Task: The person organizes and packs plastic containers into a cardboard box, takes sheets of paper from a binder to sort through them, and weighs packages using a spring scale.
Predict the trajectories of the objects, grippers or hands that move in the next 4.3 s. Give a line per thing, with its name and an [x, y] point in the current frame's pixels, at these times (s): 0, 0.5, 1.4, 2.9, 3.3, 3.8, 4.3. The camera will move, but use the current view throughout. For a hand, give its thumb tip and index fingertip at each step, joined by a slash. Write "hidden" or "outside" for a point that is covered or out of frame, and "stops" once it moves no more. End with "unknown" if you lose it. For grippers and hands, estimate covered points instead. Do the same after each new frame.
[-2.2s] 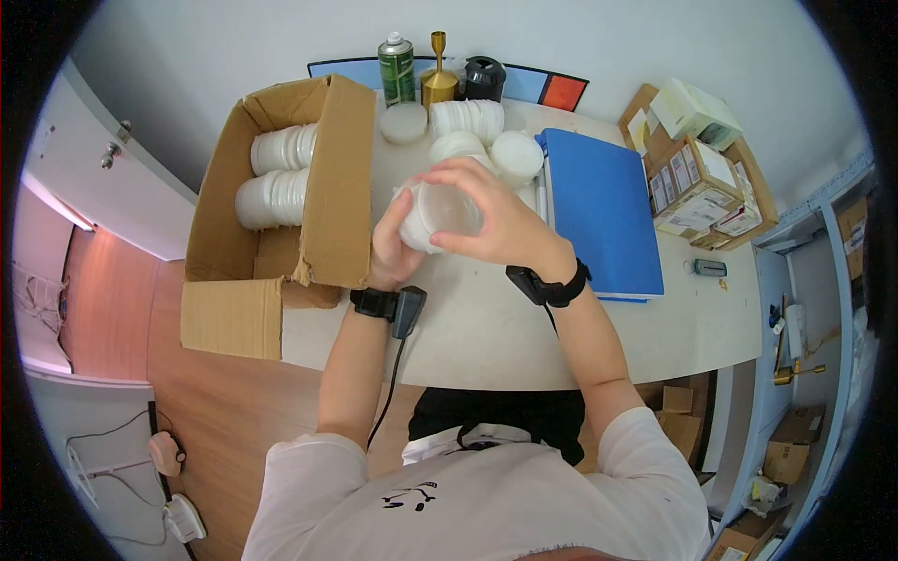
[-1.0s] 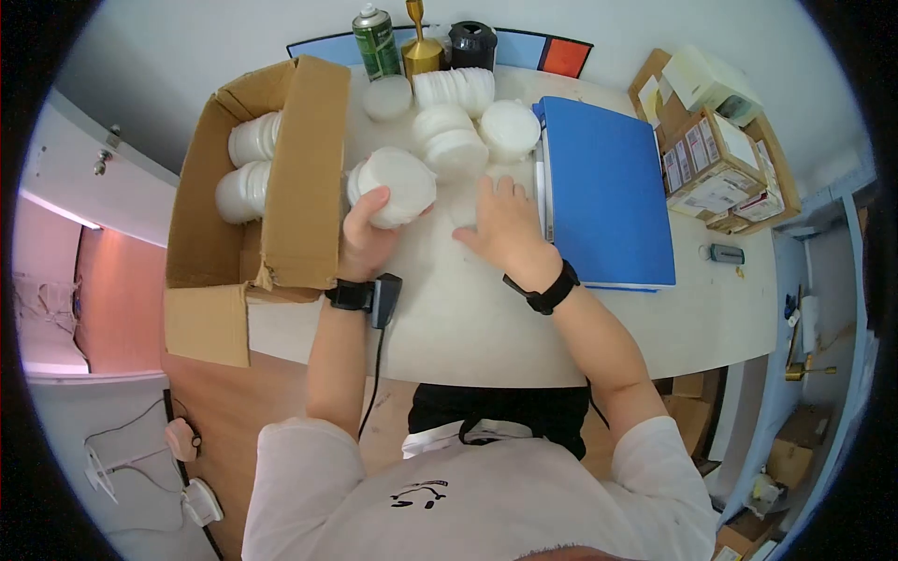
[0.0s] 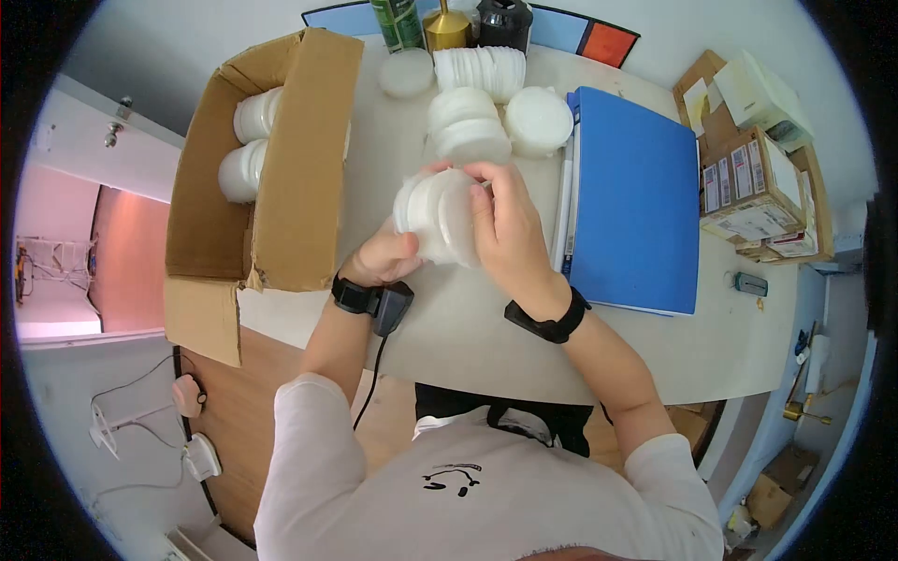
left hand: [412, 232]/[448, 163] [434, 233]/[461, 183] [426, 220]/[457, 168] [422, 215]/[410, 152] [425, 219]/[421, 154] [427, 219]/[433, 165] [426, 230]/[428, 172]
right hand: [474, 192]/[475, 174] [461, 207]/[473, 170] [469, 201]/[480, 172] [430, 141]/[488, 124] [473, 148]/[492, 130] [461, 160]/[510, 130] [472, 167]/[508, 133]

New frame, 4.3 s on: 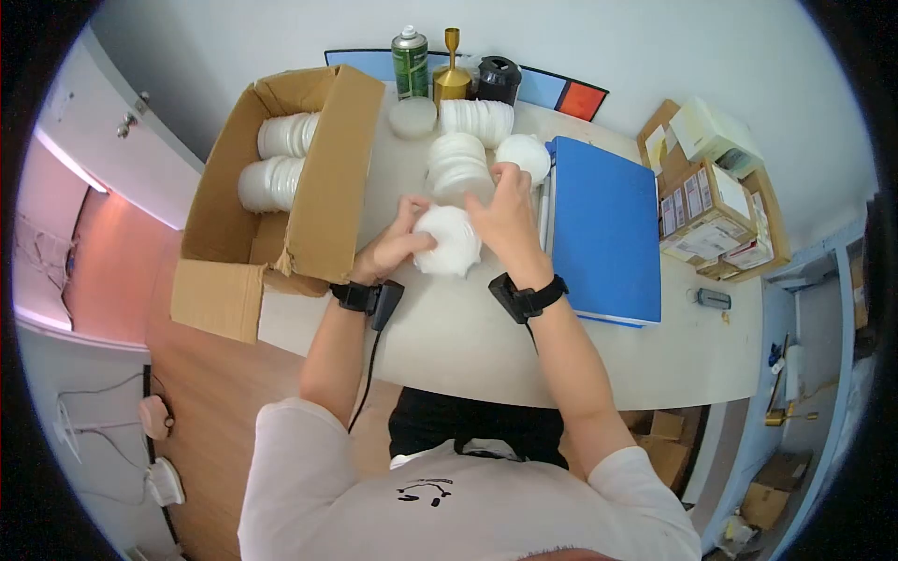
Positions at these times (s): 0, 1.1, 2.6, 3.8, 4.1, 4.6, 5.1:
stack of white plastic lids: [446, 240] [458, 234] [445, 242] [459, 248] [458, 249] [455, 248] [458, 259]
left hand: [429, 245]/[431, 200] [448, 241]/[449, 203] [445, 247]/[449, 209] [451, 283]/[461, 201] [456, 290]/[461, 212] [456, 283]/[458, 214] [448, 292]/[460, 223]
right hand: [470, 195]/[499, 169] [460, 254]/[466, 182] [470, 189]/[486, 141] [456, 199]/[474, 203] [457, 208]/[466, 200] [455, 212]/[464, 205] [444, 201]/[456, 166]

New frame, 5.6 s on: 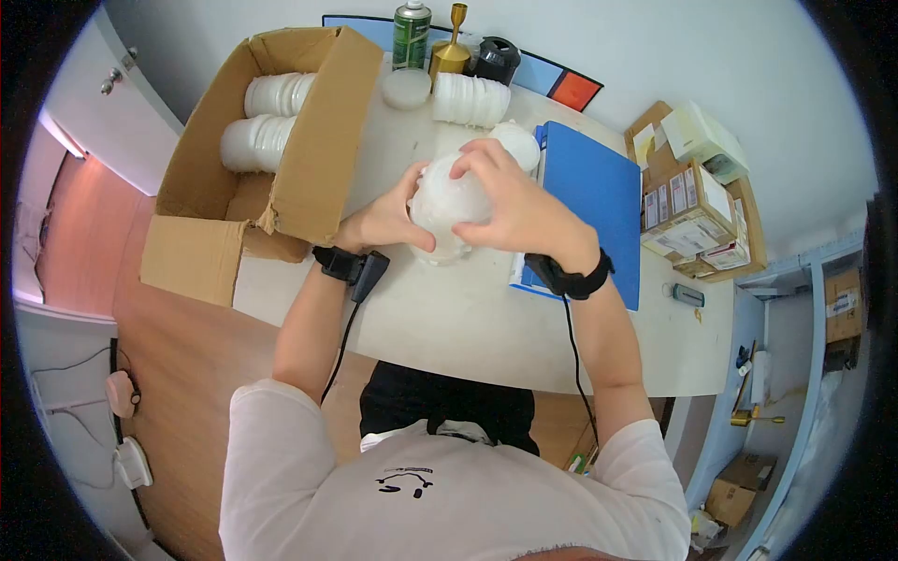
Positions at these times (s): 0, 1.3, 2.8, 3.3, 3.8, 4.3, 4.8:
stack of white plastic lids: [446, 217] [454, 226] [456, 229] [473, 235] [478, 266] [504, 289] [468, 267]
left hand: [439, 249]/[441, 169] [433, 270]/[460, 188] [422, 268]/[463, 183] [461, 250]/[443, 190] [467, 238]/[436, 229] [505, 275]/[462, 253] [487, 308]/[443, 220]
right hand: [464, 229]/[463, 177] [480, 251]/[490, 176] [450, 279]/[468, 217] [474, 273]/[506, 221] [472, 296]/[511, 246] [503, 308]/[539, 269] [457, 319]/[507, 251]

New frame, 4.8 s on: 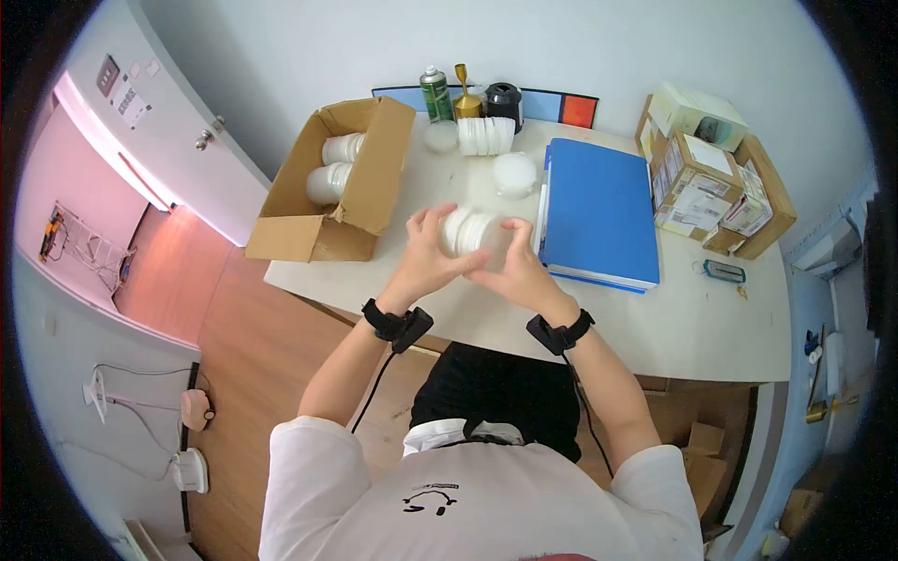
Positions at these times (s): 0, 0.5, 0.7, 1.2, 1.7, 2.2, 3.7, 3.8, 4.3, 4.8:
stack of white plastic lids: [471, 236] [479, 257] [480, 254] [476, 252] [480, 250] [472, 255] [332, 210] stops
short stack of white plastic lids: [514, 174] [514, 174] [514, 174] [514, 174] [514, 174] [514, 174] [514, 174] [514, 174] [506, 172] [466, 176]
left hand: [485, 261]/[451, 206] [475, 293]/[469, 232] [461, 282]/[464, 229] [458, 282]/[461, 230] [468, 286]/[479, 226] [478, 286]/[477, 234] [328, 224]/[341, 193] [328, 223]/[342, 193] [325, 223]/[337, 187] [328, 223]/[333, 191]
right hand: [468, 277]/[504, 225] [485, 292]/[503, 228] [484, 285]/[508, 221] [476, 277]/[503, 220] [475, 280]/[495, 222] [472, 267]/[488, 219] [483, 252]/[481, 237] [484, 242]/[485, 227] [490, 188]/[509, 140] [447, 194]/[464, 155]

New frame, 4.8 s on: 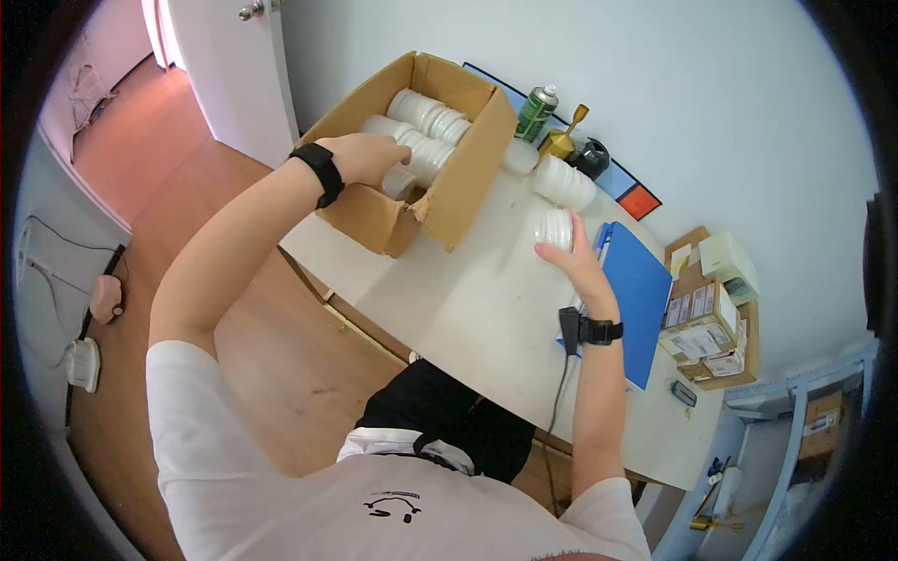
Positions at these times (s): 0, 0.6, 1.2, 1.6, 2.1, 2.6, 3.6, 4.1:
short stack of white plastic lids: [553, 230] [455, 104] [420, 174] [419, 180] hidden hidden [429, 238] [429, 238]
long stack of white plastic lids: [564, 184] [564, 184] [564, 184] [564, 184] [564, 184] [566, 186] [556, 246] [536, 260]
left hand: [381, 197]/[402, 161] [443, 171]/[459, 77] [399, 205]/[434, 155] [401, 198]/[446, 162] [460, 175]/[448, 177] [467, 261]/[470, 217] [553, 327]/[533, 252] [553, 302]/[552, 230]
right hand: [538, 245]/[559, 207] [434, 107]/[460, 86] [548, 237]/[528, 218] [555, 327]/[542, 302] [543, 345]/[539, 320] [558, 231]/[583, 199] [561, 259]/[584, 223] [578, 247]/[569, 243]

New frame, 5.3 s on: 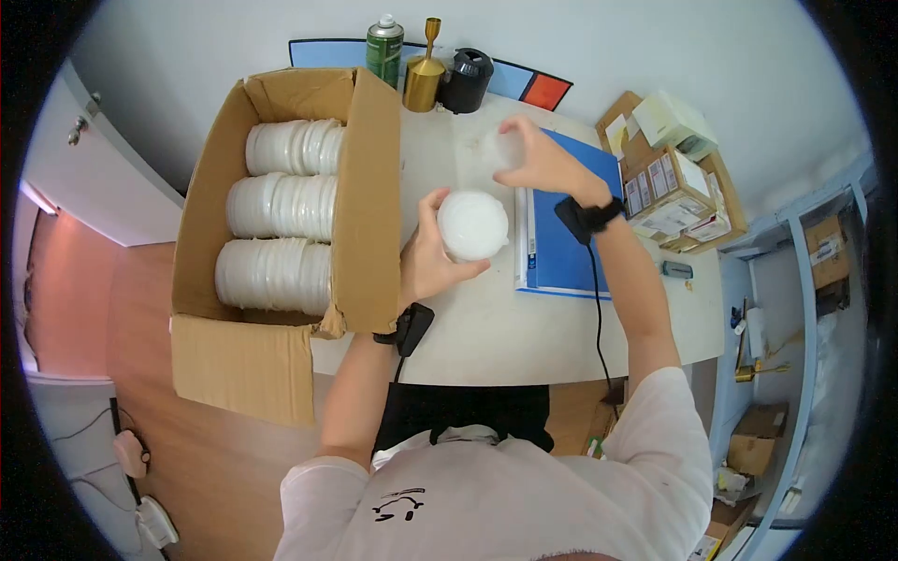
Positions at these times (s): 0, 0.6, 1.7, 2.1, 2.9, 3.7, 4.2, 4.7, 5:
long stack of white plastic lids: [471, 224] [483, 236] [554, 332] [260, 285] [307, 304] [659, 291] stops
translucent plastic lid: [502, 150] [490, 227] hidden hidden hidden hidden hidden hidden hidden
blue binder: [572, 217] [572, 217] [572, 217] [572, 217] [572, 217] [572, 217] [585, 224] [587, 241] [560, 297]
left hand: [485, 265]/[442, 189] [485, 275]/[462, 191] [543, 408]/[507, 319] [238, 261]/[208, 175] [272, 277]/[272, 178] [288, 238]/[319, 196] [270, 177]/[297, 138] [543, 315]/[553, 253] [509, 390]/[522, 332]
right hand: [499, 191]/[495, 142] [487, 269]/[487, 208] [557, 315]/[578, 241] [276, 253]/[313, 198] [301, 214]/[320, 187] [613, 331]/[620, 315] [614, 283]/[626, 273] [601, 312]/[611, 302] [588, 378]/[592, 367]

